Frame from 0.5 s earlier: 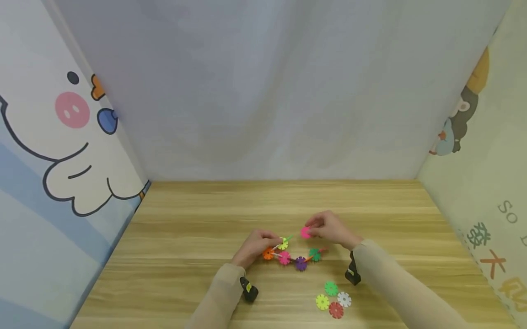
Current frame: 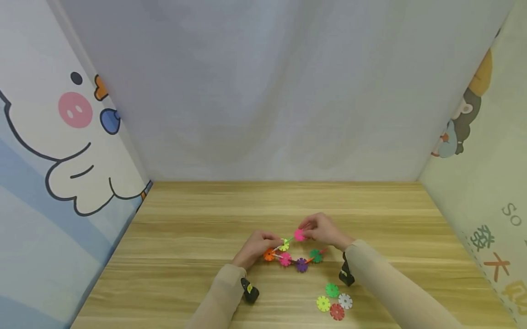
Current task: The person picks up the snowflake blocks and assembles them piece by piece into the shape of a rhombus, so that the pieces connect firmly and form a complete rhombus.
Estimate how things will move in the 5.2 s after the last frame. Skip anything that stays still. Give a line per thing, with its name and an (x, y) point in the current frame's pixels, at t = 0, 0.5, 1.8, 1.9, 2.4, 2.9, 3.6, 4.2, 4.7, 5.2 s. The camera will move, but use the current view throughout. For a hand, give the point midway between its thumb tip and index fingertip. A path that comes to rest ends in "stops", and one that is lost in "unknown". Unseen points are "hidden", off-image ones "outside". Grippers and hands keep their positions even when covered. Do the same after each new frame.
right hand: (296, 228) (297, 227) (296, 230) (296, 230) (295, 230) (295, 233) (293, 231) (289, 232) (301, 225) (317, 253)

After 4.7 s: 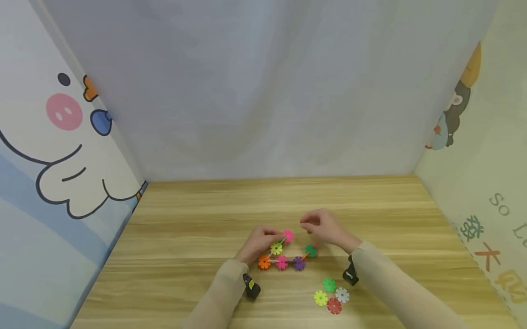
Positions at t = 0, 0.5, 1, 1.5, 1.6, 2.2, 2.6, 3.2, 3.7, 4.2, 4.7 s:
green snowflake block: (329, 285) (329, 285) (329, 285) (328, 285) (328, 284) (329, 281) (331, 280) (323, 256) (308, 235) (299, 238) (298, 238)
right hand: (296, 221) (312, 249) (318, 269) (320, 274) (320, 274) (320, 273) (321, 274) (316, 249) (303, 232) (295, 234) (295, 235)

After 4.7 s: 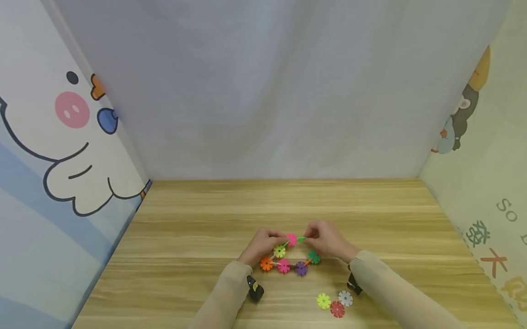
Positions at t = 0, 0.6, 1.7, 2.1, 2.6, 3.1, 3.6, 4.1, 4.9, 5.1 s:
right hand: (299, 236) (299, 236) (296, 237) (296, 236) (295, 236) (295, 237) (291, 237) (300, 235) (326, 257) (327, 267)

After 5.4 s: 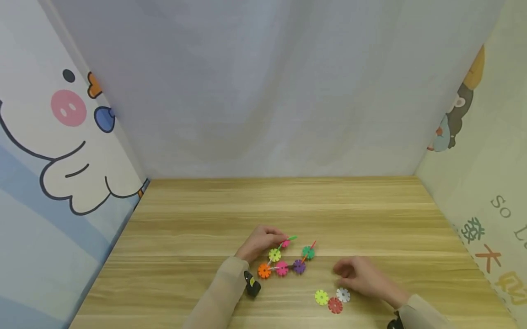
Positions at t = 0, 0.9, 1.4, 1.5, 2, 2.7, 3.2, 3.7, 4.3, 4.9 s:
white snowflake block: (343, 295) (342, 294) (342, 294) (342, 294) (340, 283) (331, 258) (318, 236) (310, 231) (302, 235) (299, 236)
right hand: (326, 271) (332, 285) (334, 286) (334, 285) (330, 277) (324, 251) (313, 229) (305, 224) (298, 228) (296, 229)

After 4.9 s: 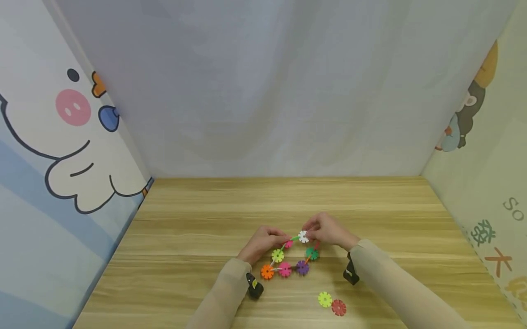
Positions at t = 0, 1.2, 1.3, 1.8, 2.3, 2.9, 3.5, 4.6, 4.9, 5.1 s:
right hand: (299, 229) (297, 230) (295, 230) (291, 229) (310, 229) (317, 272) (321, 291) (318, 288) stops

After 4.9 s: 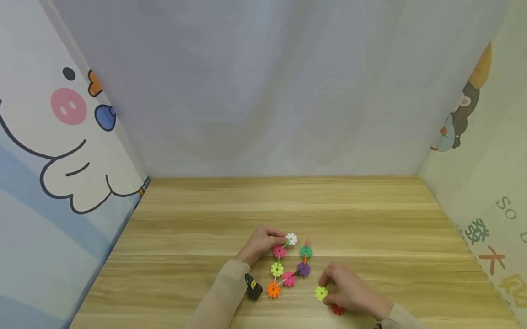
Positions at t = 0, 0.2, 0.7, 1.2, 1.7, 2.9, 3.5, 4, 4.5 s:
yellow snowflake block: (321, 293) (321, 293) (322, 291) (319, 258) (311, 233) (298, 233) stops
right hand: (315, 287) (315, 286) (316, 284) (314, 255) (306, 228) (294, 227) (293, 227) (291, 231) (291, 232)

